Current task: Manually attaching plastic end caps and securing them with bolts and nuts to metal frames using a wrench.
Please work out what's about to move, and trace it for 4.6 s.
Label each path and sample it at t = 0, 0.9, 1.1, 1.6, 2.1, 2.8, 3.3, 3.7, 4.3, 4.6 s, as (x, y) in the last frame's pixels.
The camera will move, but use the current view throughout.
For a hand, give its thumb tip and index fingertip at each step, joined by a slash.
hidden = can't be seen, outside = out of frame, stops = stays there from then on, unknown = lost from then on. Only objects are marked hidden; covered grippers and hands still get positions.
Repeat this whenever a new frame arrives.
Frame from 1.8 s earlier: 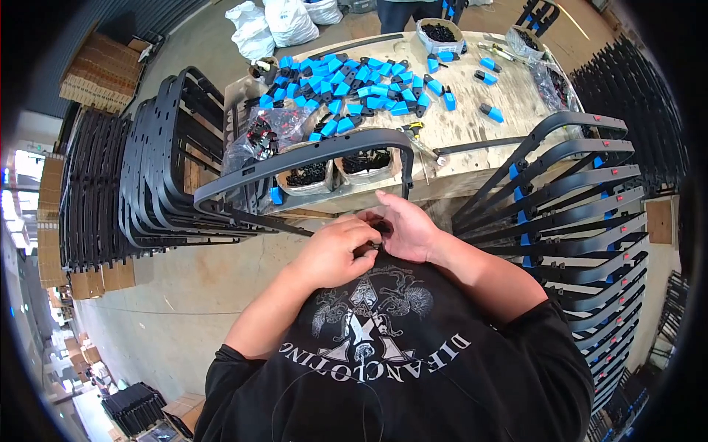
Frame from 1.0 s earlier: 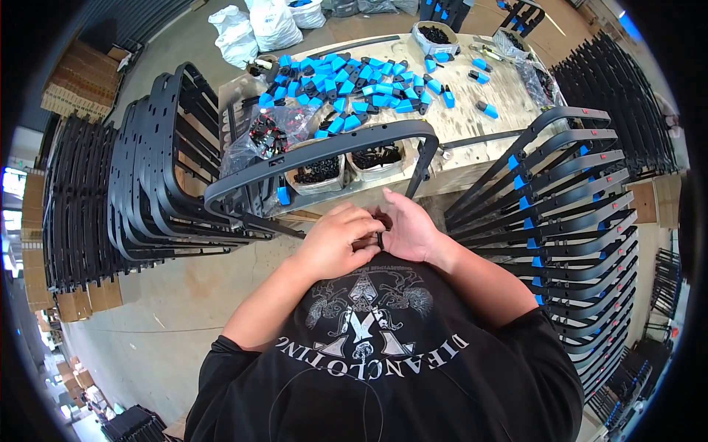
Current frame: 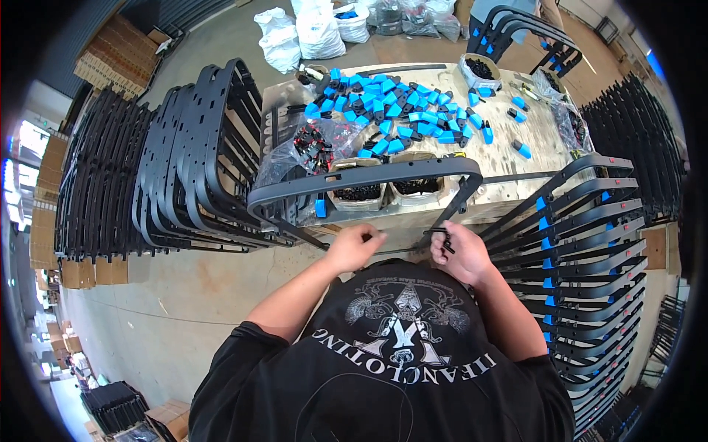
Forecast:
handful of black bolts and nuts: (445, 240) (498, 276) (499, 275) (498, 265) (498, 268) (466, 265) (481, 251) (494, 242) (496, 239) (498, 254)
left hand: (382, 237)/(375, 241) (326, 208)/(313, 209) (317, 207)/(307, 210) (321, 199)/(310, 193) (365, 214)/(356, 201) (367, 211)/(367, 202) (368, 213)/(360, 202) (363, 212)/(356, 202) (366, 202)/(360, 191) (393, 147)/(386, 138)
right hand: (448, 222)/(444, 238) (506, 265)/(502, 281) (506, 264)/(501, 279) (502, 255)/(499, 269) (503, 258)/(500, 271) (471, 255)/(467, 270) (486, 242)/(482, 256) (498, 230)/(495, 245) (500, 229)/(495, 242) (498, 249)/(495, 258)

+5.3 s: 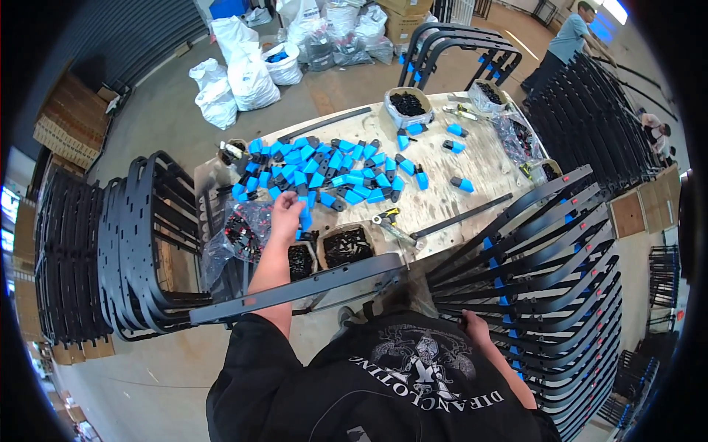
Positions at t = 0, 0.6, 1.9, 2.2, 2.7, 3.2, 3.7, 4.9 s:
blue and black end cap: (304, 219) (282, 248) (395, 303) (396, 299) (403, 298) (403, 293) (401, 294) (394, 290)
blue and black end cap: hidden (287, 256) (304, 275) stops
handful of black bolts and nuts: (464, 320) (436, 314) (412, 281) (412, 286) (425, 294) (430, 294) (431, 296) (405, 285)
left hand: (301, 202)/(299, 196) (281, 243)/(287, 242) (398, 298)/(398, 291) (400, 292)/(399, 288) (406, 295)/(405, 291) (406, 292)/(403, 291) (402, 292)/(399, 291) (397, 293)/(395, 285)
right hand: (461, 313)/(460, 321) (437, 304)/(436, 317) (409, 272)/(411, 282) (410, 277)/(414, 286) (424, 284)/(427, 293) (428, 286)/(431, 296) (429, 287)/(430, 296) (397, 271)/(400, 281)

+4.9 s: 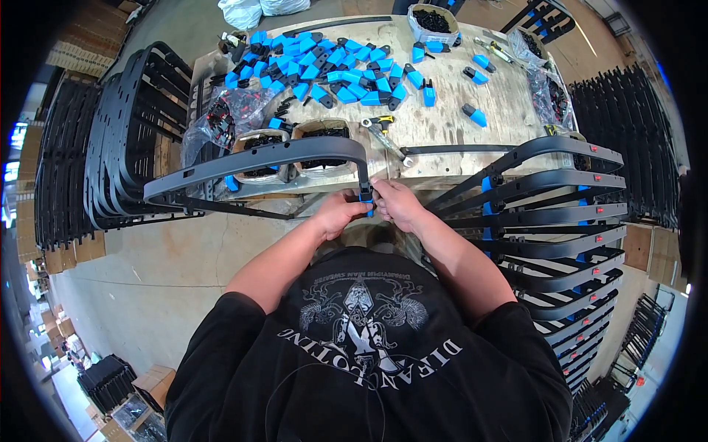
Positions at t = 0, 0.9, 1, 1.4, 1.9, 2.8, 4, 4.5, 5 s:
blue and black end cap: (273, 168) (273, 168) (273, 168) (273, 168) (273, 168) (273, 168) hidden (331, 245) (331, 263)
handful of black bolts and nuts: (378, 199) (374, 220) (375, 220) hidden hidden hidden hidden (343, 260) (316, 274)
left hand: (368, 206)/(370, 198) (365, 217)/(369, 205) (363, 217)/(367, 206) (354, 187)/(353, 183) (355, 180)/(354, 195) (356, 186)/(358, 191) (290, 148)/(286, 141) (334, 250)/(338, 237) (310, 287)/(318, 273)
right hand: (373, 180)/(374, 192) (384, 181)/(354, 198) (380, 183)/(354, 202) (370, 190)/(377, 187) (370, 191)/(377, 189) (370, 192)/(378, 189) (387, 232)/(390, 234) (333, 231)/(325, 240) (336, 244)/(305, 257)

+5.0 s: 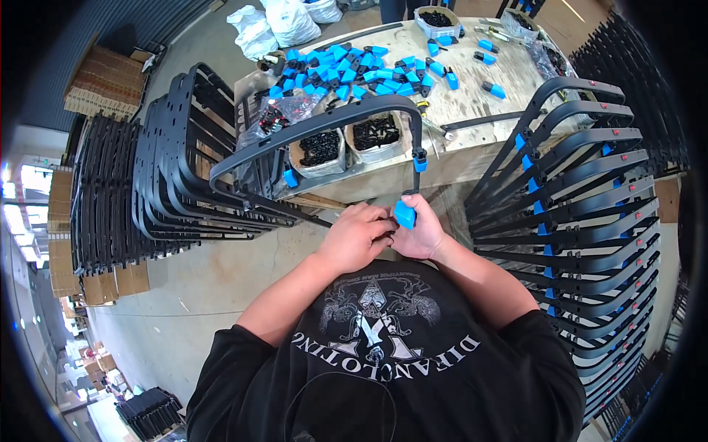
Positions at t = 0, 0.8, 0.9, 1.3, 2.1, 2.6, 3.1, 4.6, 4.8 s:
blue and black end cap: (405, 214) (273, 227) (268, 222) (263, 222) (258, 220) (257, 214) hidden (259, 211) (257, 211)
handful of black bolts and nuts: (392, 230) hidden hidden hidden hidden hidden (259, 219) hidden hidden
left hand: (387, 245)/(393, 229) (248, 222)/(249, 224) (246, 216)/(248, 216) (248, 207)/(254, 206) (256, 209)/(259, 210) (256, 206)/(259, 215) (255, 223)/(259, 216) (258, 209)/(257, 212) (258, 209)/(258, 212)
right hand: (407, 197)/(379, 213) (272, 235)/(288, 227) (266, 234)/(281, 223) (271, 229)/(276, 218) (265, 222)/(271, 216) (276, 211)/(286, 209) (264, 201)/(256, 212) (268, 192)/(276, 208) (270, 185)/(273, 205)

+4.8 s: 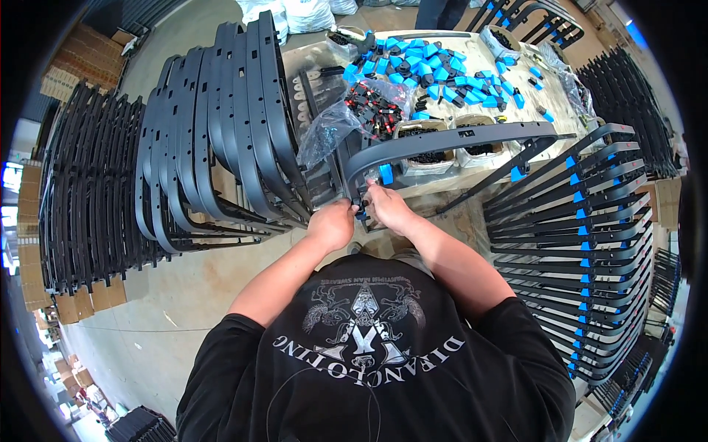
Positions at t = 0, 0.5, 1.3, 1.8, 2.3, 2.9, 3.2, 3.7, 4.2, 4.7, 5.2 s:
silver ratchet wrench: hidden hidden hidden (492, 136) (533, 168) (477, 248) (445, 239) (428, 246) (441, 253) (426, 248) (369, 218)
yellow and black T-handle hex key: (500, 119) (500, 119) (500, 119) (486, 122) (536, 139) (451, 218) (360, 234) (326, 208) (331, 206) (338, 207) (333, 210)
left hand: (354, 209)/(346, 213) (354, 209)/(346, 212) (350, 209)/(343, 214) (332, 286)/(320, 288) (335, 297)/(327, 300) (460, 232)/(453, 208) (368, 245)/(353, 240) (336, 202)/(323, 204) (338, 205)/(324, 203) (346, 209)/(338, 209) (341, 208)/(336, 203)
right hand: (372, 180)/(370, 204) (362, 198)/(361, 204) (459, 228)/(458, 234) (496, 140)/(497, 132) (537, 149)/(535, 145) (468, 235)/(457, 233) (437, 241)/(433, 233) (416, 251)/(424, 248) (429, 259)/(440, 258) (417, 256)/(427, 252) (370, 218)/(375, 206)

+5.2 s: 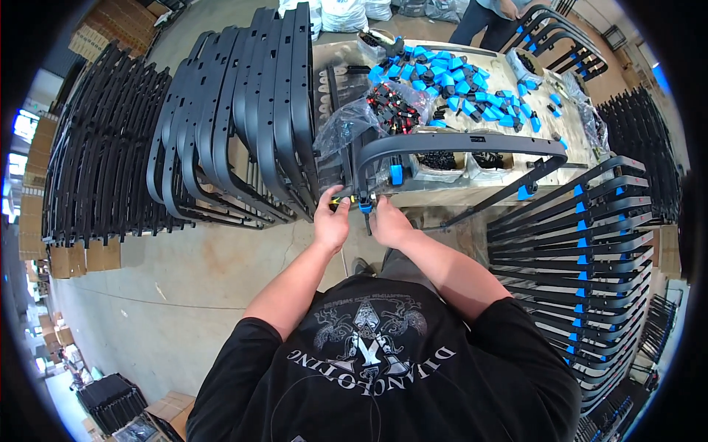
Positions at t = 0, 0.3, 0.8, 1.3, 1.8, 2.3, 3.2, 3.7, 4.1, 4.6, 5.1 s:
silver ratchet wrench: (374, 215) (375, 234) (374, 213) (372, 237) (373, 240) (377, 228) (376, 233) (375, 213) (374, 216) (374, 224) (375, 225)
left hand: (348, 200)/(344, 195) (348, 197)/(342, 198) (351, 198)/(346, 200) (353, 197)/(348, 198) (349, 197)/(345, 199) (355, 196)/(350, 197) (349, 197)/(345, 200) (349, 197)/(346, 201) (349, 194)/(346, 198) (345, 196)/(333, 188) (348, 217)/(346, 221)
right hand: (375, 216)/(381, 205) (363, 222)/(363, 229) (370, 224)/(378, 221) (367, 223)/(370, 224) (361, 227)/(364, 233) (370, 228)/(376, 223) (365, 224)/(364, 228) (371, 227)/(380, 221) (367, 225)/(377, 221) (365, 238)/(374, 225) (366, 243)/(384, 225)

